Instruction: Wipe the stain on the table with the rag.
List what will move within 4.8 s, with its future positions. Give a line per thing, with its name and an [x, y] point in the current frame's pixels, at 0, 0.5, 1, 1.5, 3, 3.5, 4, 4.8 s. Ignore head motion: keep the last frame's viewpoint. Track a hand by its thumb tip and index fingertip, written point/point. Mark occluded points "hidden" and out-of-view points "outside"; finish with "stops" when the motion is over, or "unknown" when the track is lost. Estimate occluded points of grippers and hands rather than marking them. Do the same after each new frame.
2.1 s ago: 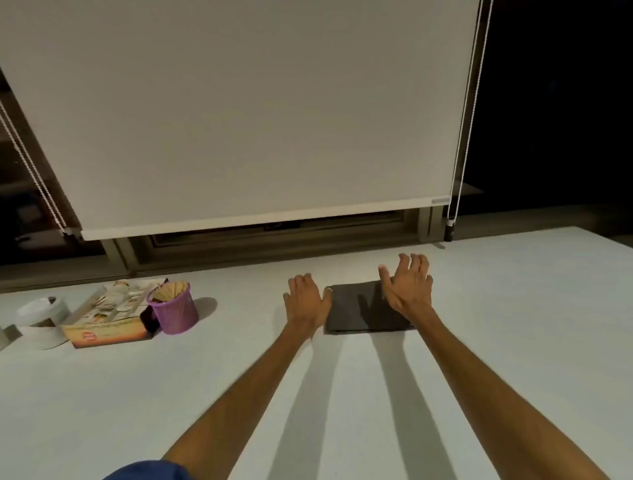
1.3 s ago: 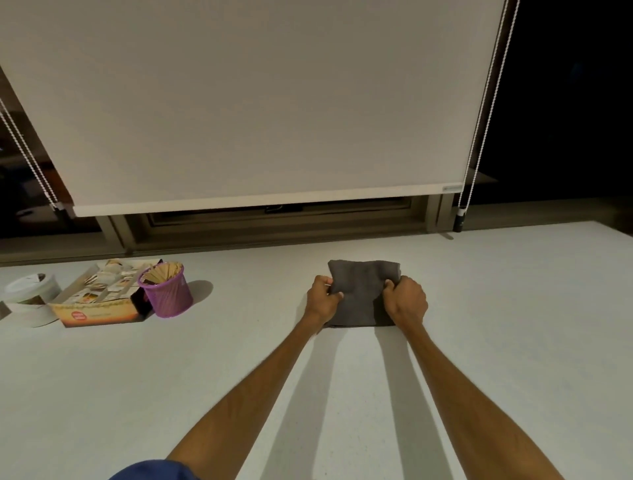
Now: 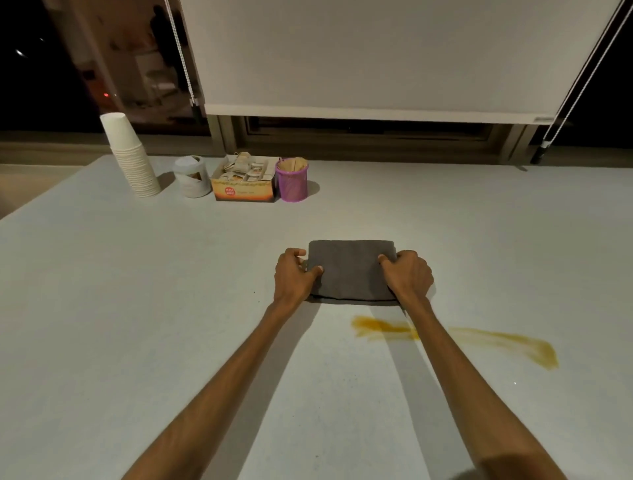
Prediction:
dark gray rag: [353, 271] [360, 275] [383, 286] [384, 303] [471, 340] [502, 329] [520, 339] [528, 325]
left hand: [323, 267]/[304, 255] [296, 285]/[293, 270] [305, 299]/[302, 276] [304, 298]/[299, 274] [372, 306]/[365, 280] [391, 304]/[384, 279] [407, 298]/[401, 274] [409, 302]/[401, 279]
right hand: [385, 256]/[393, 268] [326, 269]/[335, 248] [349, 281]/[356, 255] [343, 298]/[352, 269] [428, 339]/[434, 303] [453, 317]/[471, 290] [474, 334]/[487, 304] [478, 318]/[484, 291]

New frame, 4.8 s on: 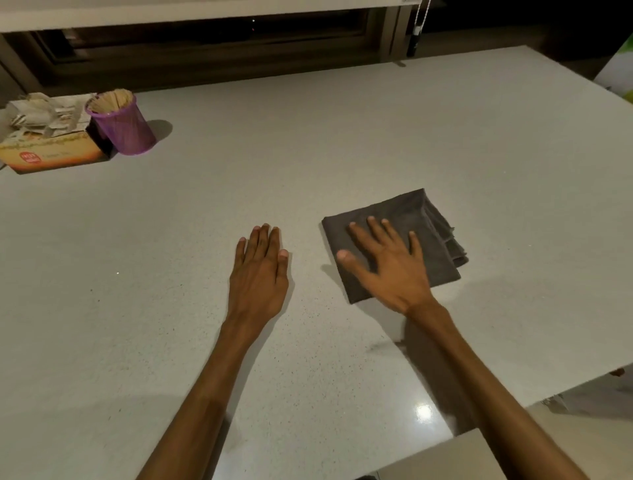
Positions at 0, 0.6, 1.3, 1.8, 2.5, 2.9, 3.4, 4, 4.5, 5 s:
dark gray rag: [393, 245] [390, 278] [283, 263] [355, 250] [257, 312] [276, 240] [290, 297] [338, 235] [264, 282] [261, 281]
left hand: [281, 252]/[271, 226] [278, 251]/[271, 227] [184, 272]/[172, 247] [161, 289]/[142, 262] [154, 289]/[139, 263] [155, 290]/[139, 264] [165, 287]/[140, 261] [162, 287]/[141, 262] [161, 282]/[141, 261] [212, 262]/[198, 271]
right hand: [346, 251]/[356, 218] [355, 265]/[368, 225] [233, 267]/[247, 223] [319, 243]/[333, 208] [200, 317]/[223, 260] [231, 230]/[255, 198] [241, 288]/[272, 246] [315, 217]/[341, 196] [227, 287]/[251, 245] [274, 238]/[300, 204]

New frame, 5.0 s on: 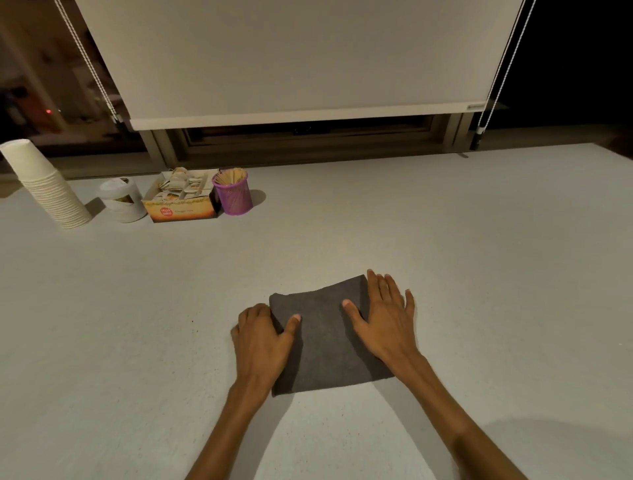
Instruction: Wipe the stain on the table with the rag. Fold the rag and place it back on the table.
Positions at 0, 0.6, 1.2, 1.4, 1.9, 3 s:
dark gray rag: [331, 336] [339, 315] [382, 244] [388, 225] [390, 194] [383, 201]
left hand: [294, 312]/[278, 318] [312, 286]/[309, 278] [368, 194]/[362, 187] [349, 180]/[345, 182] [360, 172]/[349, 181] [358, 187]/[347, 187]
right hand: [348, 298]/[372, 271] [368, 285]/[370, 293] [434, 233]/[406, 228] [425, 223]/[428, 207] [416, 173]/[426, 171] [409, 189]/[415, 188]

